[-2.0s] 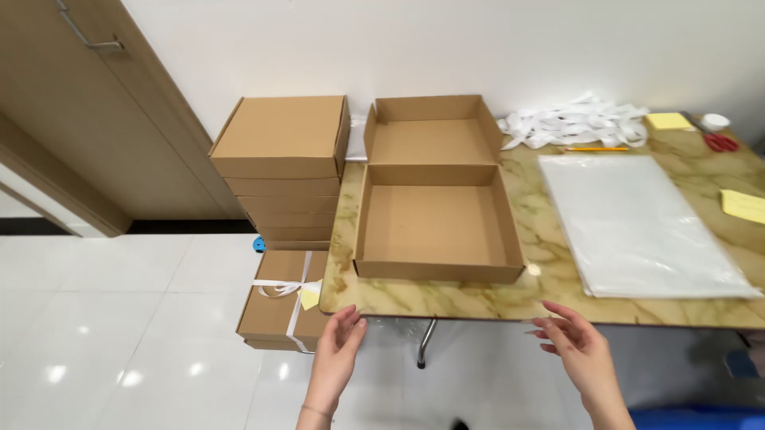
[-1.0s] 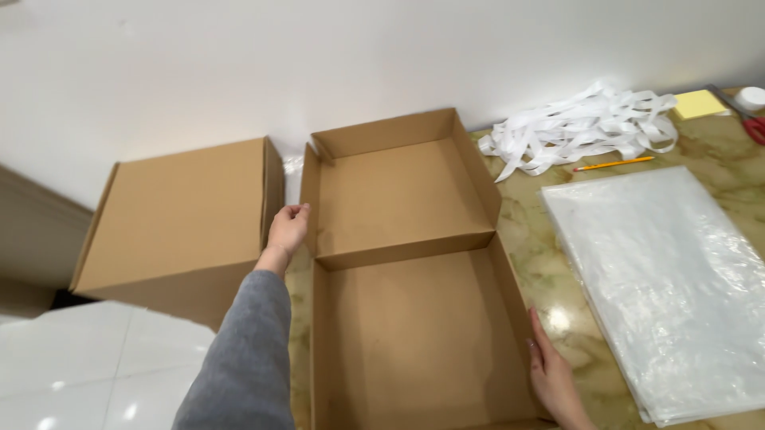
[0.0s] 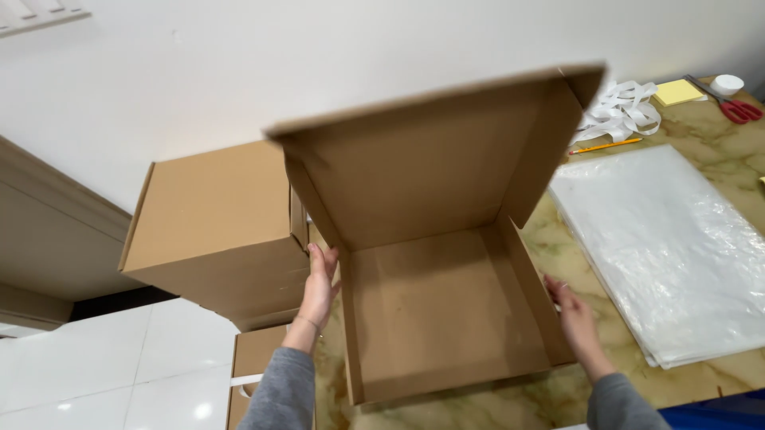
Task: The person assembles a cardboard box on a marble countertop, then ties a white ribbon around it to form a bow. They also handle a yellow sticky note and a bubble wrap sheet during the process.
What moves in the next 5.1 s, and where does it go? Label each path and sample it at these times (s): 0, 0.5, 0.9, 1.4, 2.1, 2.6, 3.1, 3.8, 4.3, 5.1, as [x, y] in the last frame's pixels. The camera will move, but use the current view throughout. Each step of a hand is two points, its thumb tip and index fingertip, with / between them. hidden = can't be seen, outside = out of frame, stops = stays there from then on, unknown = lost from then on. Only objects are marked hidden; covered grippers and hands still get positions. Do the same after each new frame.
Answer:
plain cardboard box: [440, 257] [457, 308] [448, 331] [444, 319] [456, 252] [447, 261] [452, 260] [442, 327] [437, 322] [266, 242]
left hand: [310, 247]/[333, 246] [327, 332]/[354, 338] [342, 403]/[341, 390] [352, 404]/[351, 386] [308, 299]/[303, 272] [301, 273]/[293, 239] [317, 284]/[291, 247] outside/[323, 400] [330, 426]/[327, 399] [109, 410]/[116, 372]
right hand: [561, 283]/[546, 276] [630, 260]/[578, 271] [575, 341]/[586, 342] [574, 343]/[564, 351] [648, 221]/[614, 198] [601, 176]/[590, 152] [606, 213]/[601, 186] [604, 390]/[585, 366] [565, 386]/[559, 373] [383, 289]/[386, 290]

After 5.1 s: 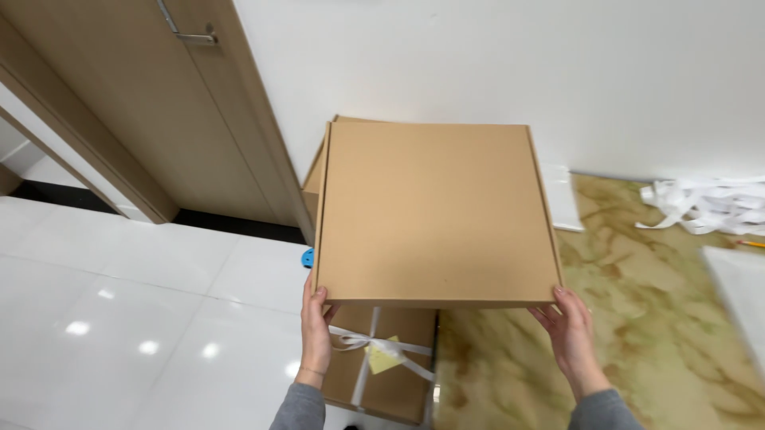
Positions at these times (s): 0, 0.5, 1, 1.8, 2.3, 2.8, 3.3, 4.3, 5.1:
plain cardboard box: [435, 213] [375, 187] [393, 150] [394, 143] stops
left hand: [320, 291]/[319, 265] [263, 211]/[275, 209] [297, 149]/[300, 158] [315, 207]/[331, 216] [471, 269]/[491, 279] [648, 389]/[658, 404] [722, 334]/[732, 351] [733, 276]/[731, 280] [727, 276]/[721, 275]
right hand: [555, 292]/[558, 294] [456, 237]/[459, 236] [461, 183]/[468, 196] [514, 281]/[488, 281] outside outside outside outside outside

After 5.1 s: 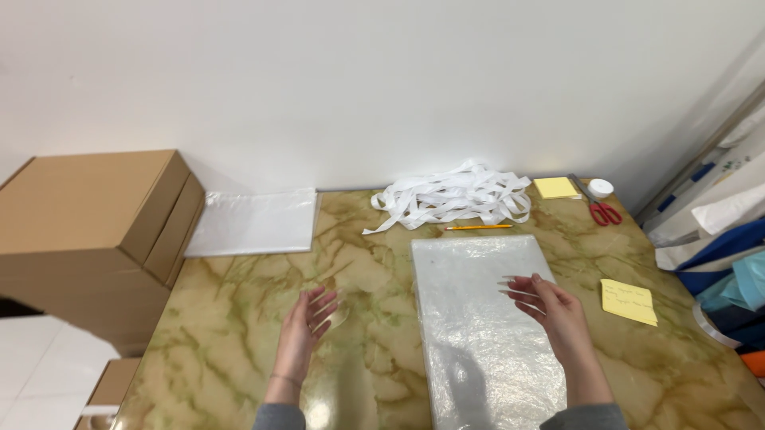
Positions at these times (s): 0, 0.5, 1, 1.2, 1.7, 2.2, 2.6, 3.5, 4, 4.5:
white ribbon: [100, 411] [100, 411] [100, 411] [100, 411] [100, 411] [100, 411] [100, 411] [100, 411] [119, 395] [101, 384]
yellow sticky note: [154, 422] [154, 422] [154, 422] [154, 422] [154, 422] [154, 422] [154, 422] [154, 422] [158, 412] [144, 400]
left hand: [304, 293]/[325, 288] [189, 392]/[218, 373] outside outside outside outside outside outside outside outside
right hand: [534, 277]/[517, 284] [414, 278]/[403, 291] [230, 383]/[226, 396] outside outside outside outside outside outside outside

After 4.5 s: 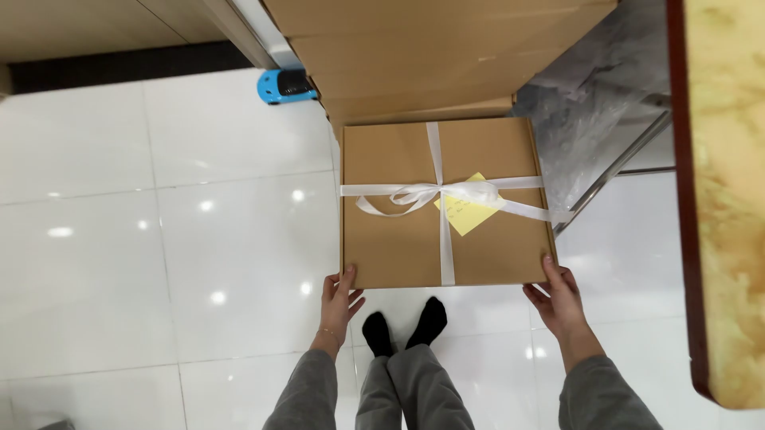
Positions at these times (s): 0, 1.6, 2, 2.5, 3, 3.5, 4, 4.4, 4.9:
cardboard box tied with ribbon: [443, 201] outside outside outside outside outside stops
white ribbon: [440, 191] outside outside outside outside outside stops
yellow sticky note: [469, 205] outside outside outside outside outside outside outside outside
right hand: [546, 252]/[549, 270] outside outside outside outside outside outside outside outside

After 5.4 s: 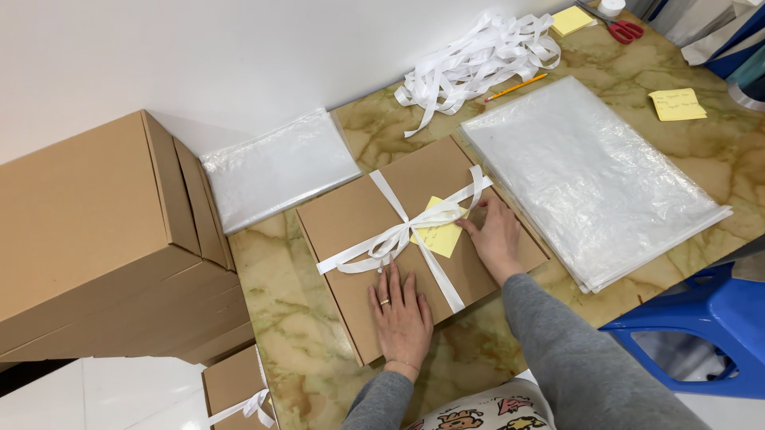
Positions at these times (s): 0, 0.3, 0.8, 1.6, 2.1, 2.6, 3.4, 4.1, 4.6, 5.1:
yellow sticky note: [439, 229] [440, 228] [441, 231] [624, 188] [692, 118] [675, 107] [709, 72] [706, 83] [733, 75] hidden
left hand: [420, 295]/[412, 272] [421, 295]/[412, 272] [422, 296]/[412, 273] [548, 236]/[555, 228] [643, 195]/[651, 186] [637, 178]/[639, 171] [621, 184]/[625, 179] [615, 180]/[618, 173] [529, 222]/[531, 210] [409, 253]/[397, 248]
right hand: [459, 220]/[480, 207] [460, 220]/[479, 206] [465, 220]/[477, 215] [662, 193]/[670, 198] [716, 124]/[725, 127] [692, 118]/[699, 125] [674, 98]/[677, 84] [683, 97]/[689, 82] [563, 172]/[559, 167] [471, 243]/[462, 234]

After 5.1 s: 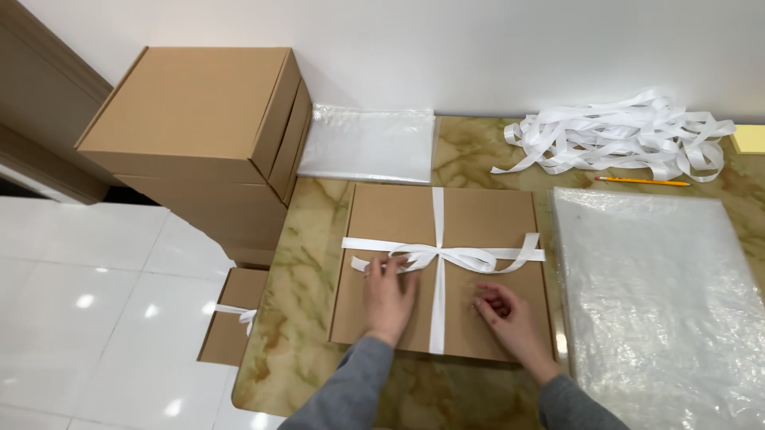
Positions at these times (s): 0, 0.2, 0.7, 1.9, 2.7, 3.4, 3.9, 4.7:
left hand: [414, 273]/[407, 263] [417, 273]/[410, 268] [377, 361]/[370, 356] [503, 250]/[513, 237] [436, 254]/[432, 252] [434, 257]/[427, 254] stops
right hand: [477, 300]/[475, 286] [482, 292]/[481, 272] [475, 288]/[491, 256] [514, 266]/[527, 248] [483, 272]/[494, 259] [449, 256]/[451, 246] [442, 256]/[451, 250] [442, 252]/[448, 253]

